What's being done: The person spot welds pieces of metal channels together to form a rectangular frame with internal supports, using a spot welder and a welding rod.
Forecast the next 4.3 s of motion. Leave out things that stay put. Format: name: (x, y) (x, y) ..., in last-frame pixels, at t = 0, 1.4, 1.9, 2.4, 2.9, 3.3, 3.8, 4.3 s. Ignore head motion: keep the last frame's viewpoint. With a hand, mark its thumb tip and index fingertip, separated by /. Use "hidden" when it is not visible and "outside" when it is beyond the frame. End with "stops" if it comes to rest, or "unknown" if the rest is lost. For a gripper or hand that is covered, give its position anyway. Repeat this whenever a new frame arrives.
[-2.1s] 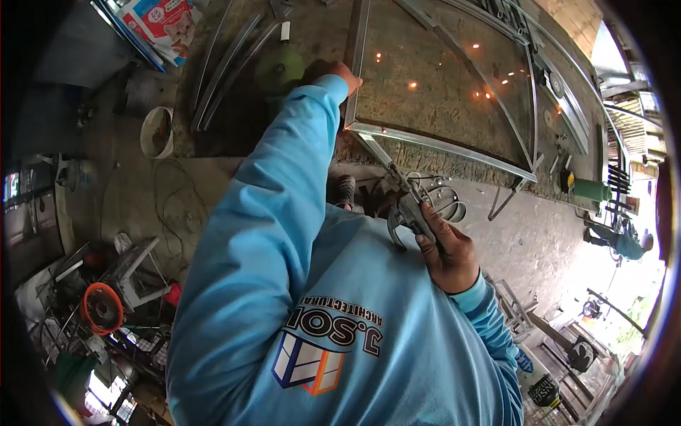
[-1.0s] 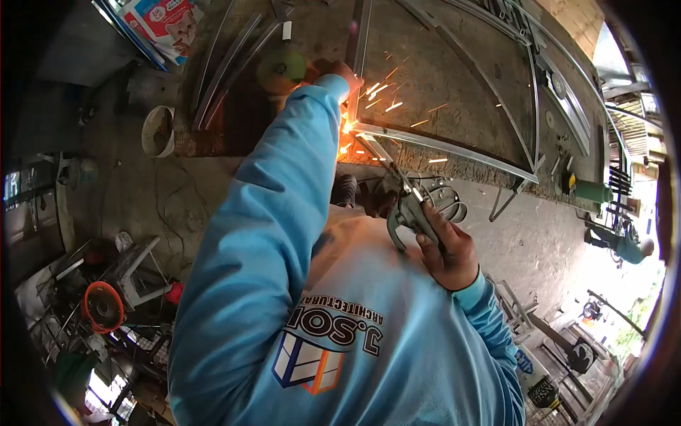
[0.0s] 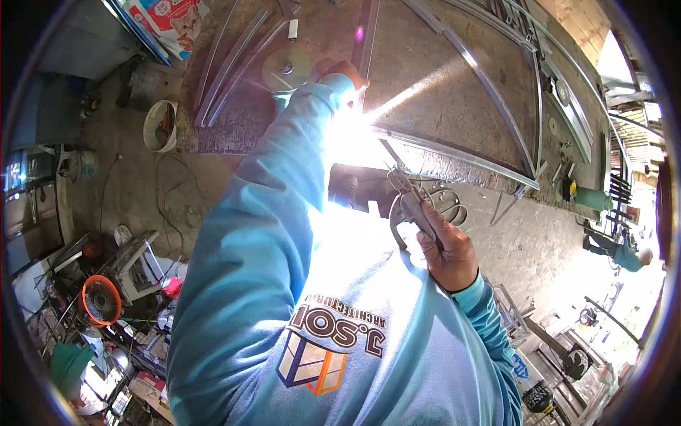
welding electrode holder with rod: (415, 211) (422, 208) (413, 213) (479, 216) (554, 222) (596, 223) (543, 125) (499, 112)
metal channel: (366, 45) hidden (366, 45) (366, 47) (366, 39) (366, 31) (369, 36) outside
left hand: (368, 83)/(347, 83) (366, 86)/(351, 84) (364, 83)/(344, 81) (362, 84)/(343, 80) (368, 60)/(352, 57) (371, 34)/(360, 33) outside outside
right hand: (423, 238)/(426, 204) (431, 233)/(429, 204) (424, 239)/(427, 203) (476, 239)/(489, 213) (547, 245)/(559, 226) (591, 240)/(599, 227) (539, 142)/(550, 133) (493, 125)/(507, 120)

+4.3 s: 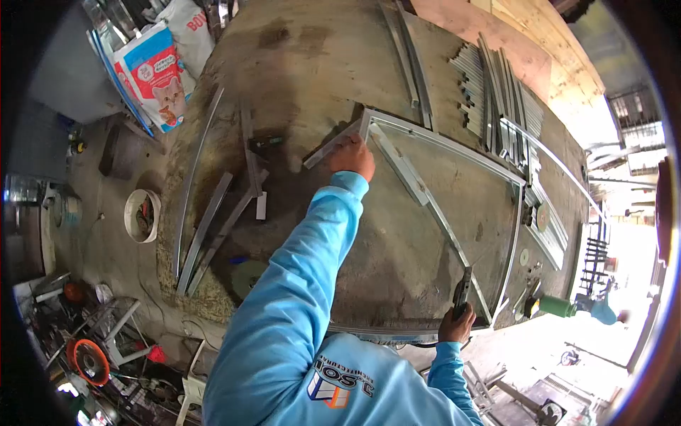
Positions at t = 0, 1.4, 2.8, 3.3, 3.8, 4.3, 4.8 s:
welding electrode holder with rod: (461, 295) (569, 330) (489, 262) (474, 261) (476, 258) (474, 267) (474, 267)
metal channel: (361, 147) (338, 242) (324, 206) (331, 222) (339, 228) (338, 229) (333, 225)
left hand: (363, 151)/(351, 140) (372, 144)/(367, 116) (366, 121)/(362, 102) (365, 131)/(356, 114) (371, 130)/(356, 125) stops
right hand: (451, 310)/(467, 303) (558, 351)/(565, 331) (481, 280)/(491, 274) (468, 275)/(476, 272) (469, 273)/(480, 270) (408, 262)/(422, 256) (406, 267)/(419, 258)

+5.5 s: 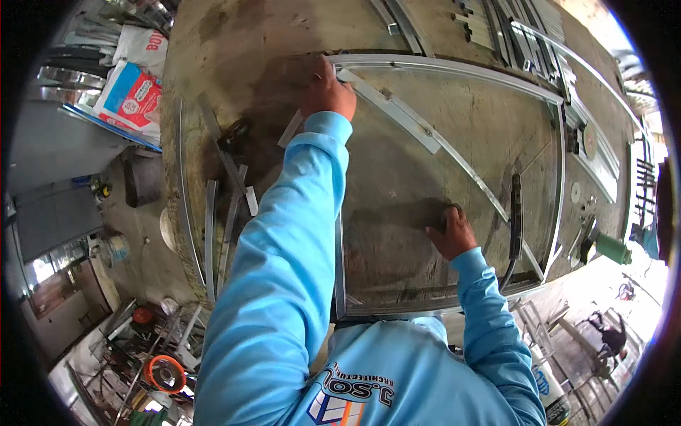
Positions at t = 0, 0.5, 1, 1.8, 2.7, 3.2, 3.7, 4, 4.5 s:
welding electrode holder with rod: (516, 217) (516, 217) (516, 217) (516, 217) (516, 207) (540, 218) (582, 302) (592, 331) (565, 326)
metal channel: (340, 218) (331, 79) (332, 78) (335, 182) (335, 201) (333, 134) (327, 125) (330, 124) (335, 116)
left hand: (344, 84)/(319, 63) (338, 82)/(316, 56) (341, 82)/(319, 78) (340, 138)/(322, 139) (339, 137)/(319, 137) (338, 136)/(323, 136) (339, 136)/(324, 132) (341, 135)/(325, 130) (344, 132)/(330, 127)
right hand: (430, 231)/(447, 214) (429, 232)/(446, 214) (430, 233)/(445, 214) (430, 233)/(445, 217) (514, 220)/(531, 206) (532, 240)/(545, 228) (566, 322)/(578, 311) (574, 351)/(590, 331) (545, 366)/(565, 329)

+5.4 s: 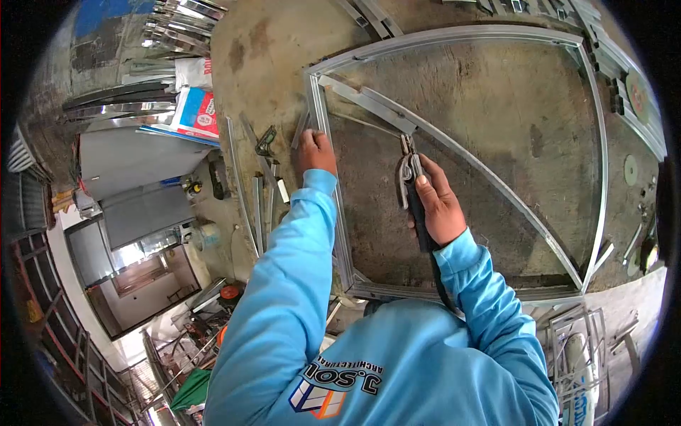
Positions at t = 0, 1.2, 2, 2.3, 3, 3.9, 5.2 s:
welding electrode holder with rod: (413, 186) (409, 185) (408, 181) (409, 187) (518, 294) (569, 380) (612, 270)
metal channel: (259, 213) (259, 213) (259, 213) (259, 213) (259, 213) (266, 214) (535, 222)
metal channel: (336, 186) (336, 185) (337, 187) (338, 185) (354, 165) (333, 191) (333, 191)
left hand: (321, 134)/(318, 136) (313, 132)/(315, 133) (314, 133)/(318, 135) (314, 131)/(316, 133) (334, 125)/(329, 126) (255, 233)/(248, 231) (551, 276)/(548, 255)
right hand: (421, 178)/(416, 161) (415, 173)/(407, 160) (412, 184)/(413, 160) (409, 195)/(414, 167) (504, 317)/(530, 295) (570, 385)/(567, 373) (606, 280)/(621, 268)

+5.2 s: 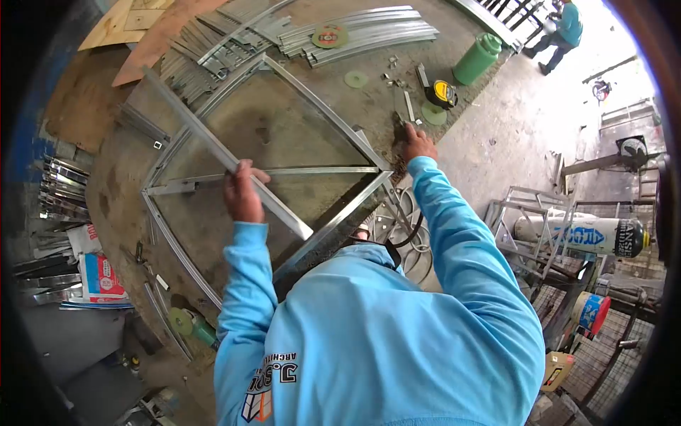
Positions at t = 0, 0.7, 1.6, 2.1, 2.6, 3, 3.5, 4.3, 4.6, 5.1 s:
welding electrode holder with rod: (404, 136) (405, 141) (405, 141) (405, 141) (405, 141) (405, 141) (405, 141) (410, 148) (403, 149) (456, 223)
metal channel: (230, 160) (319, 96) (322, 108) (320, 108) (329, 115) (327, 113) (324, 108) (336, 113) (336, 117) (343, 118)
left hand: (239, 164)/(248, 163) (355, 110)/(354, 122) (347, 113)/(330, 121) (337, 114)/(327, 121) (335, 114)/(325, 122) (338, 114)/(329, 122) (343, 113)/(333, 122) (366, 145)/(367, 131) (366, 146)/(369, 146) (368, 145)/(376, 145)
right hand: (403, 144)/(407, 126) (376, 160)/(377, 146) (374, 158)/(376, 148) (370, 161)/(378, 157) (391, 163)/(384, 156) (381, 168)/(385, 163) (381, 165)/(387, 162) (420, 160)/(427, 155) (407, 161)/(416, 156) (448, 231)/(448, 226)

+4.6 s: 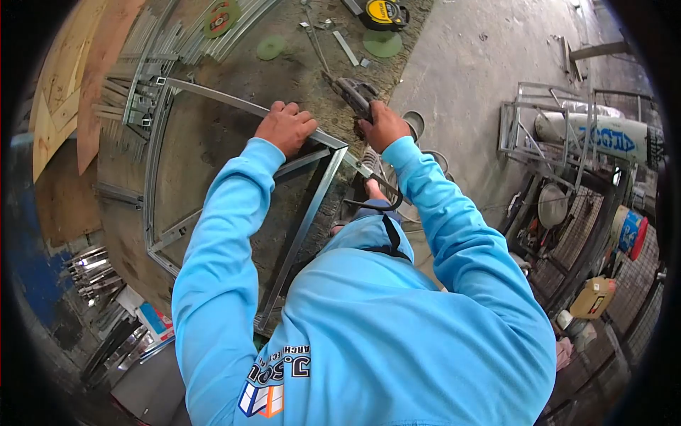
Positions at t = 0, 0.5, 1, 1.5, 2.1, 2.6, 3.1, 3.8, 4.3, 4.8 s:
welding electrode holder with rod: (360, 101) (448, 183) (462, 197) (449, 249) (433, 318) (405, 307) (379, 276) (371, 261) (392, 282) (388, 279)
metal channel: (259, 111) (261, 114) (263, 113) (260, 110) (250, 96) (255, 98) (254, 101) (253, 102) (244, 112) (243, 111)
left hand: (302, 130)/(307, 128) (303, 131)/(312, 126) (303, 133)/(317, 125) (297, 136)/(308, 130) (306, 134)/(313, 128) (307, 131)/(313, 126) (305, 136)/(311, 127) (304, 136)/(310, 129) (307, 150)/(306, 136) (329, 201)/(312, 196)
right hand: (362, 124)/(373, 110) (433, 207)/(435, 194) (457, 216)/(463, 195) (433, 284)/(454, 258) (415, 342)/(438, 325) (386, 334)/(405, 318) (362, 312)/(379, 294) (354, 298)/(369, 277) (374, 308)/(395, 290) (370, 305)/(392, 285)

